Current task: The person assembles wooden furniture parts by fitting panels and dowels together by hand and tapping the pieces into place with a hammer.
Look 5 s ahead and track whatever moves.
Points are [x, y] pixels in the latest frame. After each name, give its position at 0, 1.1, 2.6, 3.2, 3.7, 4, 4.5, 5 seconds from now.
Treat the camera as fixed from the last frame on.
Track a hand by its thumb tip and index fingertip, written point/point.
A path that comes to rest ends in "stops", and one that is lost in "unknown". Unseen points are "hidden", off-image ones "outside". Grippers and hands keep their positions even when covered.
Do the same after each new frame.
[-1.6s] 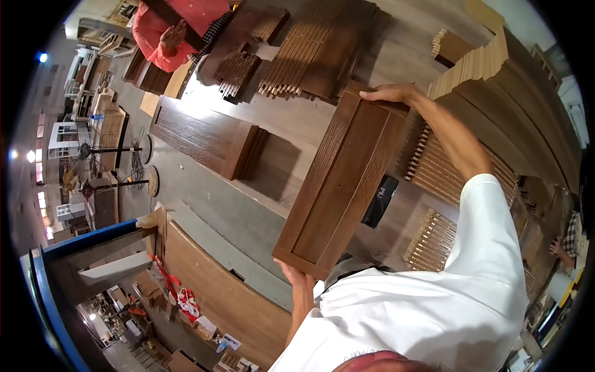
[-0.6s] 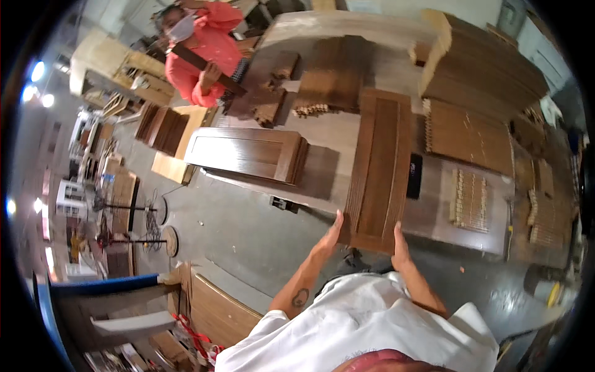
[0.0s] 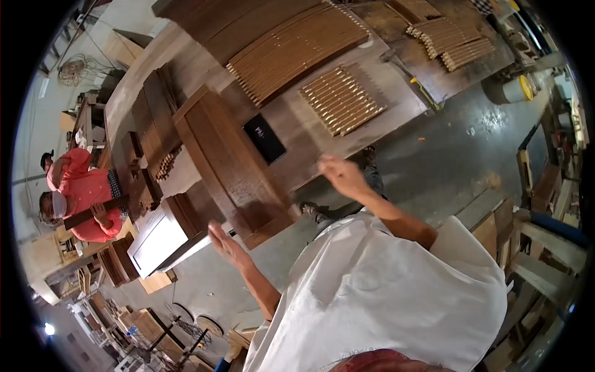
long wooden stile with dowels: hidden hidden [313, 72] [405, 31] [351, 60] [344, 64] [328, 71] [328, 93]
short wooden rail: hidden [357, 127] hidden [337, 138] [350, 132] stops
left hand: [219, 225]/[227, 216] [324, 134]/[313, 129] [251, 100]/[246, 112] [338, 143]/[314, 138] [346, 134]/[324, 132] [345, 134]/[325, 133] unknown
right hand: [324, 168]/[328, 153] [369, 97]/[367, 91] [363, 36]/[366, 38] unknown

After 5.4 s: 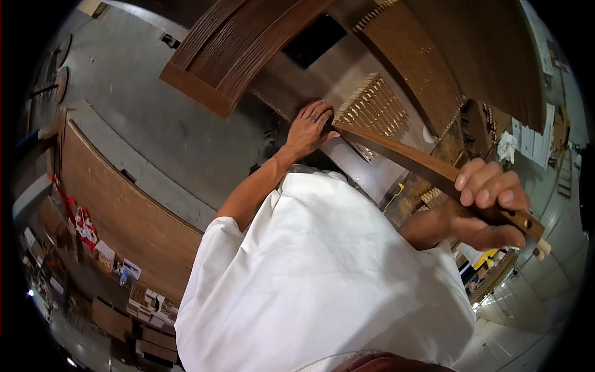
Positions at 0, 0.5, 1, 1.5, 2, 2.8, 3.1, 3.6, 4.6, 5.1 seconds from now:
long wooden stile with dowels: [432, 170] [423, 177] [406, 151] [419, 166] [480, 146] [465, 168] [400, 121] [470, 109] [437, 98] [476, 131]
short wooden rail: [344, 139] [330, 165] [309, 180] [315, 183] [350, 184] [311, 197] [281, 161] [330, 160] [327, 168] [333, 172]
left hand: [336, 133]/[333, 112] [311, 122]/[307, 112] [234, 140]/[237, 135] [236, 130]/[239, 123] [337, 142]/[351, 115] [227, 98]/[243, 90] [222, 130]/[235, 123] [297, 121]/[310, 103] [218, 126]/[229, 120] [304, 122]/[329, 97]
right hand: [513, 263]/[505, 200] [491, 237]/[477, 174] [461, 131]/[439, 114] [469, 174]/[440, 142] [581, 172]/[576, 161] [558, 204]/[536, 142] [454, 102]/[439, 84] unknown

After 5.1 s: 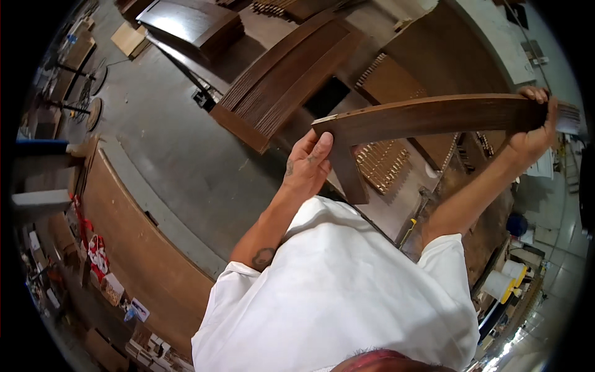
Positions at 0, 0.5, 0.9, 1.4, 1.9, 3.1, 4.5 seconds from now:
long wooden stile with dowels: [437, 113] [436, 118] [451, 110] [357, 120] [411, 81] [419, 111] [408, 100]
short wooden rail: [346, 169] [341, 172] [365, 159] [386, 164] [430, 137] [414, 174] [411, 176]
flat dark wooden panel: hidden hidden hidden [451, 89] [451, 89] [477, 180] [390, 119]
left hand: [323, 136]/[338, 124] [327, 139]/[337, 125] [296, 133]/[302, 134] [424, 162]/[424, 91] [426, 114]/[412, 68] [447, 107]/[440, 86] [424, 90]/[424, 66]
right hand: [553, 103]/[546, 93] [546, 111]/[540, 106] [423, 90]/[417, 87] [349, 163]/[354, 129] [487, 107]/[494, 104] [456, 188]/[457, 182] [366, 157]/[368, 153]

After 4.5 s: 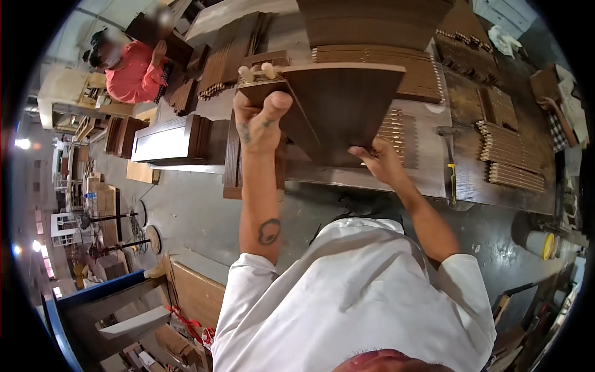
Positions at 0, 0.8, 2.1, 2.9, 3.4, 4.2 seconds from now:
long wooden stile with dowels: [284, 113] [297, 128] [295, 133] [282, 118] [286, 113] [293, 119]
short wooden rail: [342, 163] [352, 174] [338, 178] [358, 167] [354, 165] [340, 167]
flat dark wooden panel: [344, 107] [350, 105] [357, 132] [336, 105] [352, 106] [362, 109]
hammer with yellow-black handle: [450, 163] [450, 163] [450, 163] [450, 163] [450, 163] [479, 159]
left hand: [283, 96]/[274, 74] [322, 106]/[301, 86] [337, 135]/[302, 92] [307, 108]/[282, 78] [316, 116]/[287, 69] [335, 115]/[309, 98]
right hand: [353, 152]/[354, 146] [353, 153]/[354, 147] [344, 128]/[350, 120] [385, 173]/[382, 153] [363, 164]/[359, 158] [479, 140]/[474, 146]

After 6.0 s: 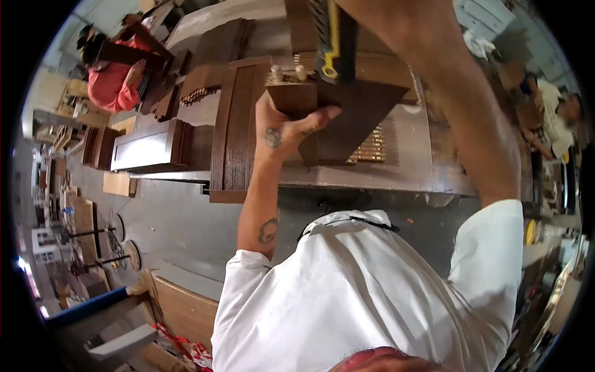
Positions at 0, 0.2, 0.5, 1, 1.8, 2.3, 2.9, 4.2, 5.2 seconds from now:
long wooden stile with dowels: [297, 110] [299, 108] [299, 103] [283, 106] [260, 123] [256, 130] [300, 108] [310, 105] [310, 111]
short wooden rail: [332, 163] [349, 161] [353, 155] [348, 151] [343, 153] [340, 155] [379, 143] [379, 134] [372, 143]
flat dark wooden panel: [351, 113] [352, 104] [351, 101] [337, 109] [293, 103] [300, 114] [344, 108] [350, 104] [351, 108]
hammer with yellow-black handle: [333, 33] [407, 69] [465, 114] [389, 153] [365, 193] [357, 197] [430, 155] [435, 148] [435, 148]
long wooden stile with dowels: hidden hidden hidden hidden hidden hidden [408, 86] [451, 69] [444, 127]
left hand: [335, 115]/[317, 90] [328, 105]/[312, 83] [325, 100]/[306, 82] [314, 107]/[289, 83] [315, 139]/[299, 120] [312, 146]/[296, 125] [301, 94]/[268, 63] [294, 58]/[256, 48] [277, 55]/[280, 59]

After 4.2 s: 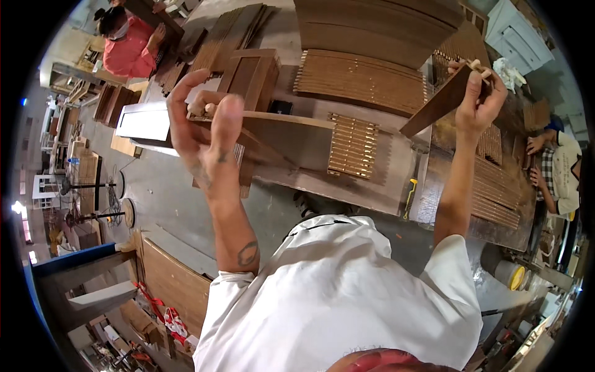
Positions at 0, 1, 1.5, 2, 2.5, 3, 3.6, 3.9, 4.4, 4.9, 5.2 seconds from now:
long wooden stile with dowels: [244, 138] [251, 140] [252, 144] [221, 132] [208, 127] [214, 134] [218, 113] [221, 113] [216, 119] [229, 127] [229, 123]
short wooden rail: [314, 174] [312, 179] [304, 176] [278, 181] hidden hidden hidden hidden hidden hidden hidden
flat dark wooden panel: [288, 138] [297, 139] [298, 144] [287, 157] [301, 137] [300, 146] [316, 116] [320, 118] [312, 117] [336, 105] [324, 103]
hammer with yellow-black handle: [413, 181] [413, 181] [413, 181] [413, 181] [413, 181] [413, 184] [494, 158] hidden [462, 107] [565, 154] [549, 157]
long wooden stile with dowels: [442, 102] [411, 171] [394, 171] [367, 171] [363, 137] [330, 141] [356, 125] [363, 131] [353, 128] [374, 121] [367, 113]
left hand: [221, 96]/[206, 74] [215, 88]/[230, 84] [225, 97]/[233, 92] [255, 113]/[233, 107] [344, 146]/[268, 82] [369, 142]/[295, 96] [384, 133]/[313, 88] [381, 137]/[314, 90] [375, 131]/[306, 89] [386, 120]/[321, 72] [373, 119]/[319, 72]
right hand: [472, 77]/[480, 71] [474, 164]/[458, 146] [383, 183]/[393, 153] [311, 173]/[354, 123] [322, 145]/[349, 103] [400, 163]/[416, 150] [500, 143]/[481, 142] [578, 144]/[552, 108] [498, 131]/[480, 116] [525, 116]/[520, 94] [489, 114]/[498, 88]

